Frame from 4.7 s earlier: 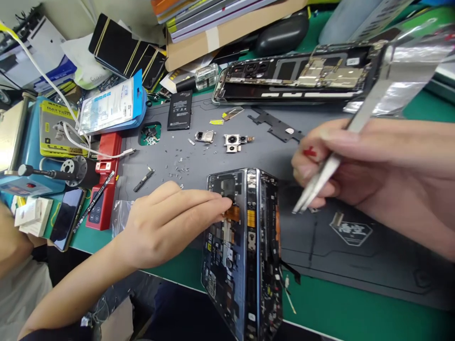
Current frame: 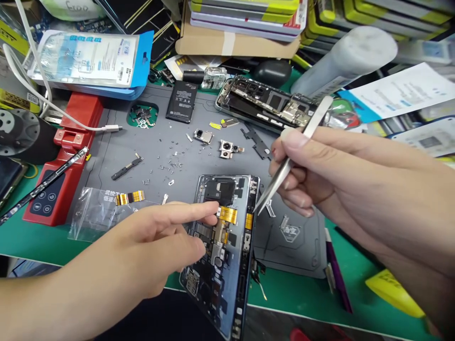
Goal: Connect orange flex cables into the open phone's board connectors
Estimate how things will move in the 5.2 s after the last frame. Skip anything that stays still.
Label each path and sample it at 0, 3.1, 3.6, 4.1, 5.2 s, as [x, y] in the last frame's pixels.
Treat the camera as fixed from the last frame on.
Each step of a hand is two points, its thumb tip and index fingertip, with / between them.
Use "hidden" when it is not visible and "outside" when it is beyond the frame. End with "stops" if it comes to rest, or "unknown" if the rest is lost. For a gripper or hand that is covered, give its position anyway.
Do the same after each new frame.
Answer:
silver metal tweezers: [294, 154] hidden hidden [285, 159] hidden
left hand: [209, 230]/[208, 210] [244, 228]/[218, 217] [249, 231]/[221, 219] [241, 224]/[227, 218] [241, 231]/[225, 218]

